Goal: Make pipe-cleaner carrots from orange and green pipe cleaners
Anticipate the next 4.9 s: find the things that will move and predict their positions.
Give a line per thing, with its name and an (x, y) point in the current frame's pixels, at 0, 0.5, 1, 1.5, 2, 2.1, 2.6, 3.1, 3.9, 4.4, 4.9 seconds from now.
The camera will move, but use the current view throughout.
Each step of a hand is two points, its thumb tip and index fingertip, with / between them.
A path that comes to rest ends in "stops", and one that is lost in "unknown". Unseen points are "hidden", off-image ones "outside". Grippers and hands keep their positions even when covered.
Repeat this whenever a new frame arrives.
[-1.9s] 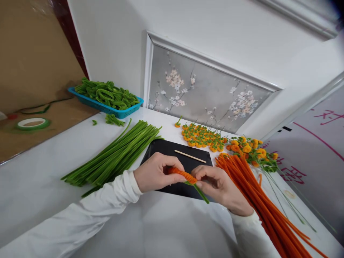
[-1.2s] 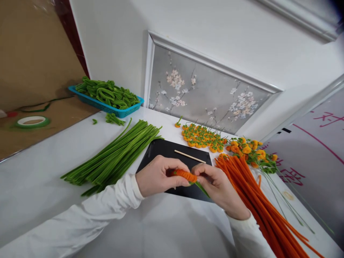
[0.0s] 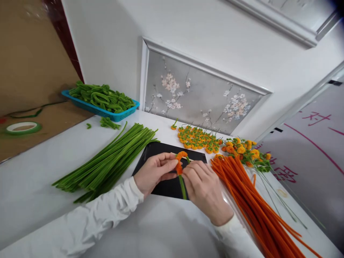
orange pipe-cleaner coil with green stem: (180, 162) (183, 174) (177, 174) (181, 175) (181, 173) (181, 176) (175, 180) (180, 187) (173, 182) (172, 186) (171, 180)
left hand: (179, 161)/(178, 160) (183, 177)/(186, 174) (184, 178)/(182, 179) (181, 171)/(179, 172) (181, 179)/(185, 154) (181, 186)/(185, 152) (184, 199)/(189, 161) (187, 173)/(183, 188) (184, 169)/(176, 180) (185, 175)/(173, 187) (183, 172)/(173, 182)
right hand: (185, 175)/(181, 177) (190, 168)/(188, 170) (186, 170)/(183, 175) (198, 163)/(196, 169) (197, 172)/(189, 173) (198, 176)/(188, 177) (192, 179)/(184, 181) (186, 174)/(182, 177) (188, 171)/(185, 170) (186, 175)/(184, 179) (198, 170)/(194, 172)

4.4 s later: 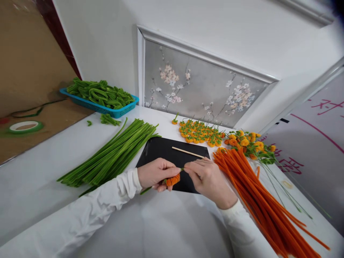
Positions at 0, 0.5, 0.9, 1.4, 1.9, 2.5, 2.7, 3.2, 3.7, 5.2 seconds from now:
orange pipe-cleaner coil with green stem: (173, 180) (172, 174) (173, 179) (176, 173) (176, 170) (175, 169) (177, 168) (178, 168) (178, 172) (172, 161)
left hand: (186, 169)/(174, 181) (183, 166)/(174, 176) (184, 171)/(179, 178) (182, 167)/(181, 173) (183, 182)/(187, 168) (179, 174)/(182, 169) (179, 172)/(184, 167) (184, 176)/(186, 162) (185, 184)/(187, 168) (180, 157)/(179, 160)
right hand: (187, 169)/(185, 173) (199, 164)/(195, 166) (185, 172)/(183, 174) (188, 169)/(189, 177) (188, 169)/(191, 178) (192, 169)/(197, 179) (195, 168)/(200, 179) (189, 171)/(185, 167) (186, 171)/(192, 177) (177, 175)/(175, 177)

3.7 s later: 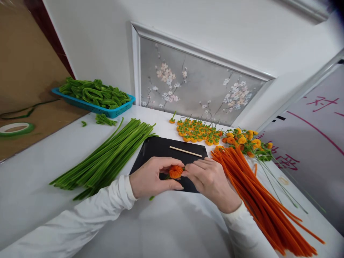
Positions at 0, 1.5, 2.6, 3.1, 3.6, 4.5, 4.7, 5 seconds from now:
orange pipe-cleaner coil with green stem: (175, 172) (168, 161) (174, 168) (171, 168) (173, 167) (175, 165) (179, 160) (176, 165)
left hand: (182, 185)/(184, 168) (177, 157)/(176, 160) (182, 176)/(187, 170) (179, 177)/(180, 171) (175, 173)/(181, 169) (176, 173)/(182, 162) (180, 164)/(181, 156) (180, 167)/(180, 164)
right hand: (183, 171)/(190, 177) (174, 175)/(172, 177) (178, 171)/(177, 177) (178, 168)/(173, 171) (181, 169)/(174, 173) (179, 163)/(180, 167) (183, 162)/(181, 167) (182, 163)/(178, 171)

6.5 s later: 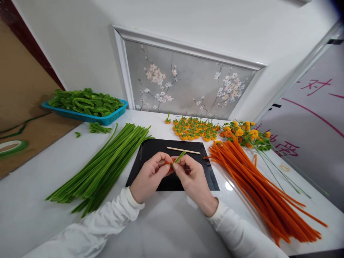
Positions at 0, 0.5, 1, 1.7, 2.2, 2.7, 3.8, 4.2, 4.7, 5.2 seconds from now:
orange pipe-cleaner coil with green stem: (171, 164) (170, 163) (171, 165) (170, 172) (169, 167) (169, 168) (171, 163) (173, 165) (173, 161) (172, 166)
left hand: (173, 165)/(172, 164) (174, 166)/(170, 162) (175, 164)/(168, 162) (177, 167)/(175, 168) (174, 171)/(176, 159) (163, 171)/(178, 154) (170, 166)/(174, 162) (169, 168)/(176, 165) (174, 169)/(176, 156) (169, 170)/(178, 162)
right hand: (174, 164)/(176, 170) (175, 165)/(172, 171) (185, 163)/(173, 163) (176, 171)/(173, 173) (177, 169)/(173, 170) (174, 170)/(174, 164) (175, 170)/(173, 160) (179, 170)/(171, 162) (180, 166)/(173, 156) (179, 167)/(172, 164)

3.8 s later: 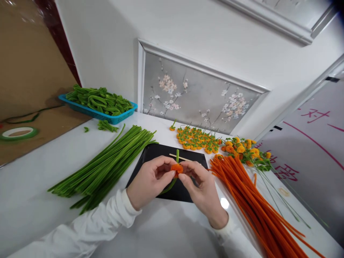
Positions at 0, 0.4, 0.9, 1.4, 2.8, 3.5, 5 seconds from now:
left hand: (176, 172)/(179, 169) (174, 174)/(181, 172) (179, 175)/(181, 163) (172, 176)/(183, 169) (178, 176)/(176, 155) (174, 173)/(179, 162) (173, 163)/(174, 157)
right hand: (180, 177)/(179, 166) (182, 177)/(176, 168) (184, 173)/(179, 163) (183, 175)/(176, 170) (180, 173)/(176, 178) (186, 168)/(181, 162) (181, 171)/(177, 169)

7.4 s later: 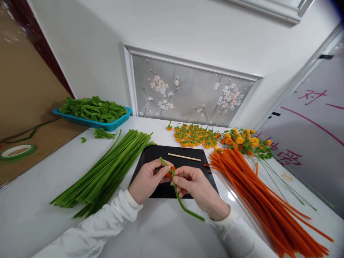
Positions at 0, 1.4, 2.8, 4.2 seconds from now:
orange pipe-cleaner coil with green stem: (171, 172) (171, 181) (175, 180) (175, 177)
left hand: (173, 166)/(173, 168) (178, 173)/(172, 176) (179, 175)/(174, 176) (178, 178)/(180, 173)
right hand: (172, 178)/(174, 178) (179, 177)/(173, 179) (180, 172)/(177, 175) (181, 177)/(181, 175)

